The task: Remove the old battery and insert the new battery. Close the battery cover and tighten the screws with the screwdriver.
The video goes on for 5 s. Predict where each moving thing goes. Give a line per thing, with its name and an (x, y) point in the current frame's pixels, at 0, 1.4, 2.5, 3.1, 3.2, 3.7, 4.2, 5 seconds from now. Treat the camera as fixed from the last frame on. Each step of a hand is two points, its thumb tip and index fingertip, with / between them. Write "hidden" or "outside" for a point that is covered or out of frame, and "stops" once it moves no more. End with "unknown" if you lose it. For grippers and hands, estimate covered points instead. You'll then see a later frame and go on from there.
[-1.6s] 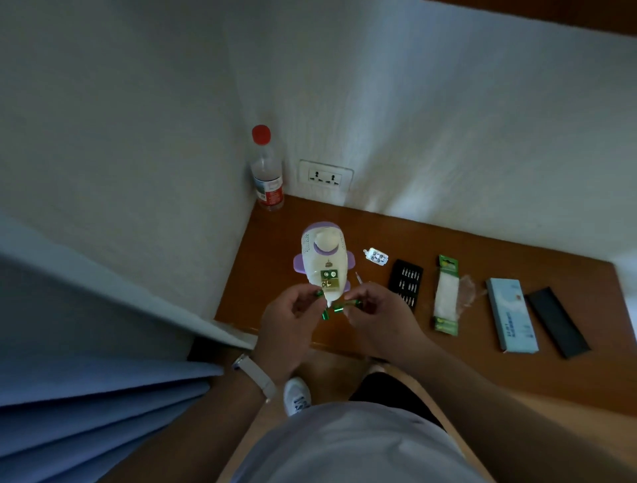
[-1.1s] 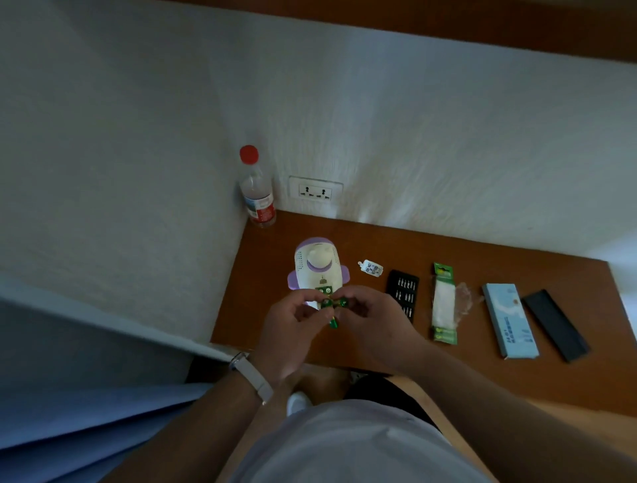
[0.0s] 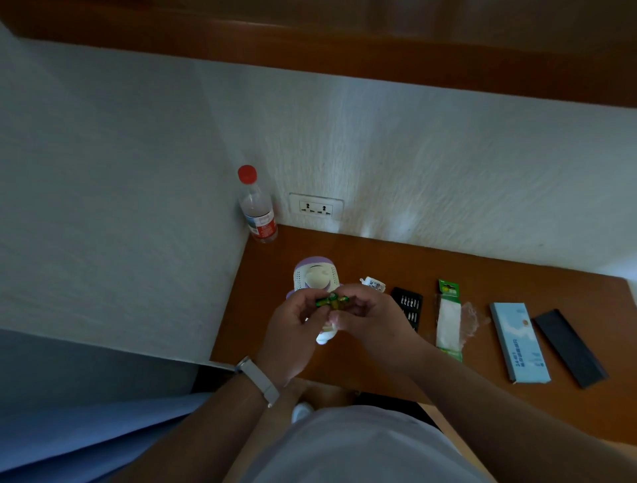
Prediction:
white and purple toy: (317, 284) (317, 284) (319, 295) (321, 295) (322, 295) (320, 285) (320, 279) (322, 268)
green battery: (324, 302) (318, 325) (320, 322) (325, 321) (327, 321) (327, 311) (327, 306) (329, 300)
green battery: (340, 301) (333, 325) (328, 322) (333, 321) (336, 321) (335, 309) (336, 305) (340, 299)
left hand: (325, 309)/(330, 295) (319, 331)/(319, 315) (315, 315)/(298, 294) (324, 309)/(308, 279) (324, 309)/(308, 280) (324, 297)/(306, 269) (329, 288)/(307, 264) (327, 283)/(308, 250)
right hand: (332, 316)/(327, 303) (327, 332)/(328, 324) (332, 322)/(337, 304) (338, 320)/(345, 298) (339, 321)/(346, 298) (367, 293)/(366, 286) (373, 282)/(376, 276) (370, 283)/(381, 289)

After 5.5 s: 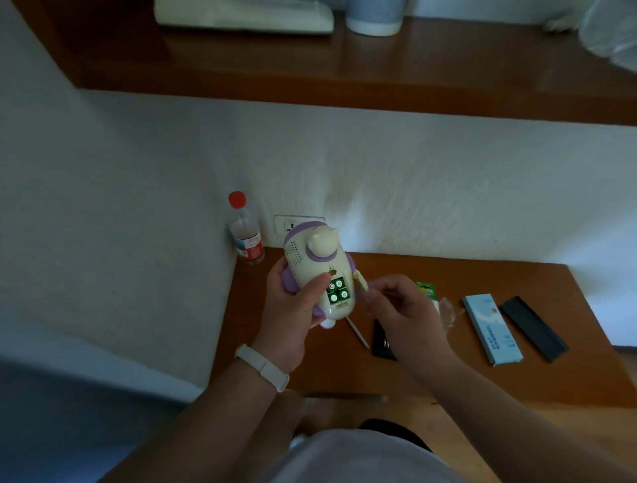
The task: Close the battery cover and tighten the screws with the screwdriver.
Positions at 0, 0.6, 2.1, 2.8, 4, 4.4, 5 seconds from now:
white and purple toy: (320, 269) (377, 260) (478, 269) (479, 253) (518, 235) (521, 238) (535, 239)
green battery: (333, 296) (397, 292) hidden hidden hidden hidden hidden
green battery: (344, 294) (409, 291) hidden hidden hidden hidden hidden
white battery cover with purple fin: (362, 283) (434, 281) (553, 302) (563, 282) (559, 270) (562, 274) (572, 278)
left hand: (328, 280)/(306, 253) (396, 273)/(365, 241) (530, 287)/(474, 257) (523, 263)/(479, 239) (580, 258)/(504, 211) (589, 260)/(507, 213) (603, 265)/(527, 214)
right hand: (367, 290)/(365, 291) (426, 291)/(428, 262) (561, 287)/(570, 286) (605, 278)/(569, 263) (591, 256)/(599, 223) (604, 252)/(585, 209) (621, 254)/(592, 215)

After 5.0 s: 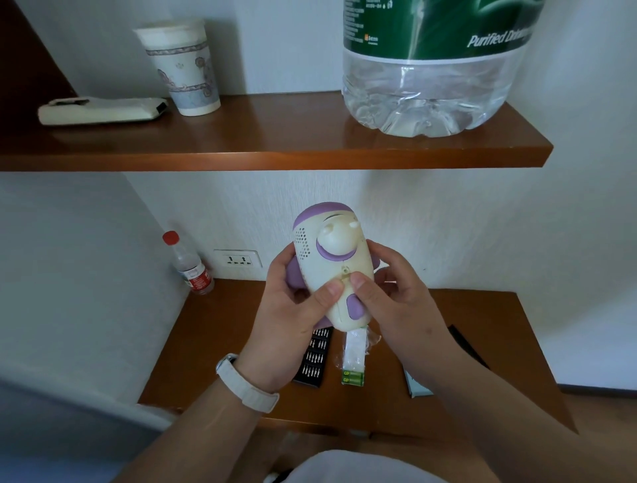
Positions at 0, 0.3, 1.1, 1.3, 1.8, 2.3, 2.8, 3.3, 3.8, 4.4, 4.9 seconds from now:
white and purple toy: (333, 264) (336, 267) (317, 270) (293, 287) (217, 327) (203, 327) (203, 327) (208, 327) (213, 326) stops
white battery cover with purple fin: (351, 297) (353, 299) (335, 305) (309, 320) (226, 350) (206, 348) (206, 347) (209, 346) stops
silver screwdriver: hidden hidden hidden hidden hidden hidden hidden (275, 352) (290, 349) (332, 353) (351, 356)
left hand: (341, 284)/(314, 242) (338, 293)/(317, 246) (330, 294)/(301, 251) (304, 307)/(275, 268) (227, 342)/(217, 318) (211, 341)/(211, 323) (207, 341)/(207, 324) (203, 342)/(201, 334) (237, 402)/(239, 402) (281, 345)/(279, 342) (284, 339)/(283, 343)
right hand: (350, 274)/(357, 241) (353, 284)/(355, 245) (335, 289)/(342, 253) (304, 302)/(318, 272) (217, 340)/(235, 318) (205, 338)/(221, 322) (220, 337)/(230, 329) (270, 357)/(279, 353) (289, 360)/(298, 363) (334, 365)/(342, 371) (352, 367)/(361, 372)

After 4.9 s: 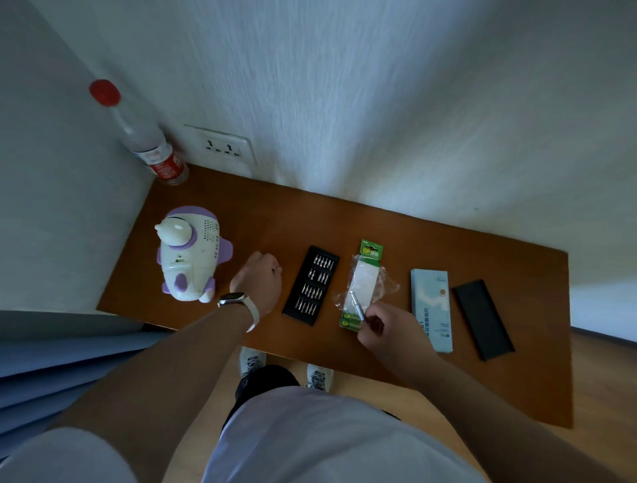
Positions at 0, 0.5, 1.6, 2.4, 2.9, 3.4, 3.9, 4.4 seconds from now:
silver screwdriver: (360, 312) (370, 280) (375, 304) (379, 351) (349, 328) (282, 325) (181, 286) (177, 257)
tiny metal screw: hidden hidden (306, 279) (306, 323) (291, 306) (229, 287) (144, 246) hidden
left hand: (277, 264)/(275, 267) (308, 246)/(310, 247) (296, 280)/(304, 273) (298, 324)/(292, 280) (295, 311)/(267, 261) (248, 294)/(233, 298) (144, 282)/(146, 270) (142, 254)/(147, 248)
right hand: (359, 325)/(370, 334) (370, 295)/(376, 302) (378, 318)/(380, 324) (388, 369)/(376, 357) (355, 337)/(352, 354) (288, 329)/(274, 344) (196, 300)/(178, 315) (186, 269)/(170, 274)

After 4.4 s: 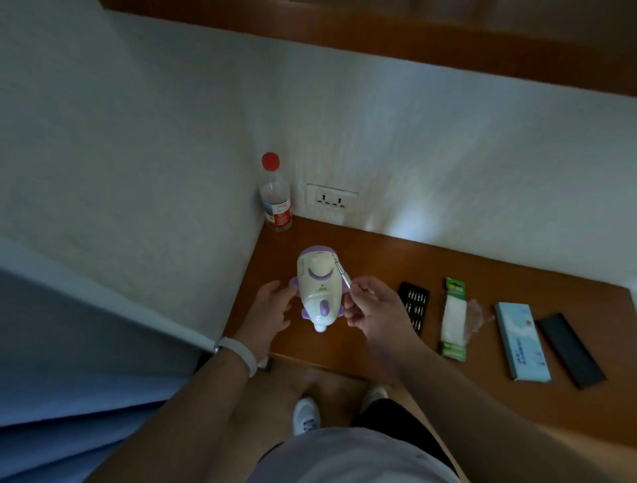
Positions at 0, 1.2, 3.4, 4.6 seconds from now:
white and purple toy: (320, 285) (320, 277) hidden (573, 172)
white battery cover with purple fin: (323, 304) (328, 304) hidden outside
silver screwdriver: (346, 281) (345, 249) hidden outside
tiny metal screw: hidden (328, 224) hidden outside
left hand: (294, 282)/(282, 280) (324, 280)/(310, 259) unknown
right hand: (351, 291)/(344, 294) (348, 256)/(344, 260) unknown

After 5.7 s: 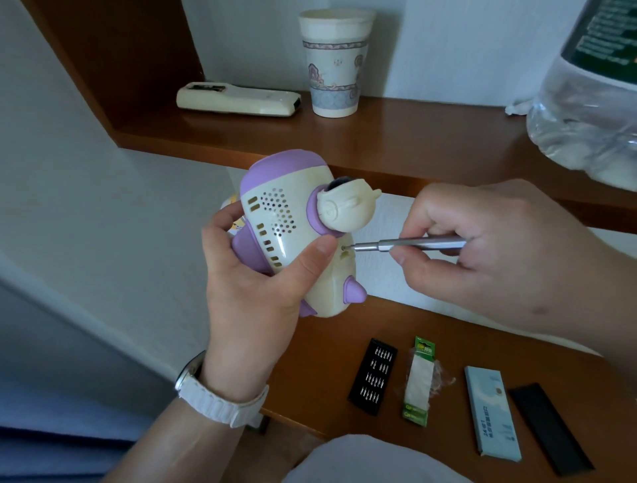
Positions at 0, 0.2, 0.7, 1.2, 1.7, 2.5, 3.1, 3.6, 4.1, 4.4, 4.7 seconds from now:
white and purple toy: (300, 229) (300, 229) (299, 230) (296, 238) (299, 243) (295, 252) (295, 267) (291, 281) (283, 297) (279, 313) (266, 321)
white battery cover with purple fin: (347, 281) (348, 281) (347, 281) (343, 289) (345, 294) (340, 304) (342, 320) (341, 337) (333, 353) (322, 366) (302, 368)
silver screwdriver: (410, 244) (409, 245) (408, 247) (402, 257) (403, 261) (399, 271) (402, 286) (405, 301) (393, 324) (370, 338) (339, 339)
tiny metal screw: (345, 248) (345, 247) (345, 249) (341, 257) (342, 261) (338, 272) (338, 289) (337, 307) (325, 328) (313, 341) (292, 342)
left hand: (334, 242)/(253, 201) (328, 244)/(251, 200) (328, 243)/(251, 201) (323, 251)/(248, 207) (326, 256)/(252, 211) (335, 267)/(250, 218) (329, 283)/(251, 231) (331, 292)/(244, 245) (318, 312)/(238, 259) (307, 323)/(239, 277) (280, 333)/(237, 287)
right hand: (399, 246)/(412, 249) (397, 254)/(409, 241) (400, 260)/(411, 241) (399, 268)/(409, 250) (398, 273)/(408, 256) (392, 277)/(403, 280) (386, 290)/(397, 295) (397, 314)/(404, 308) (382, 339)/(394, 327) (350, 355)/(370, 335) (323, 343)/(352, 354)

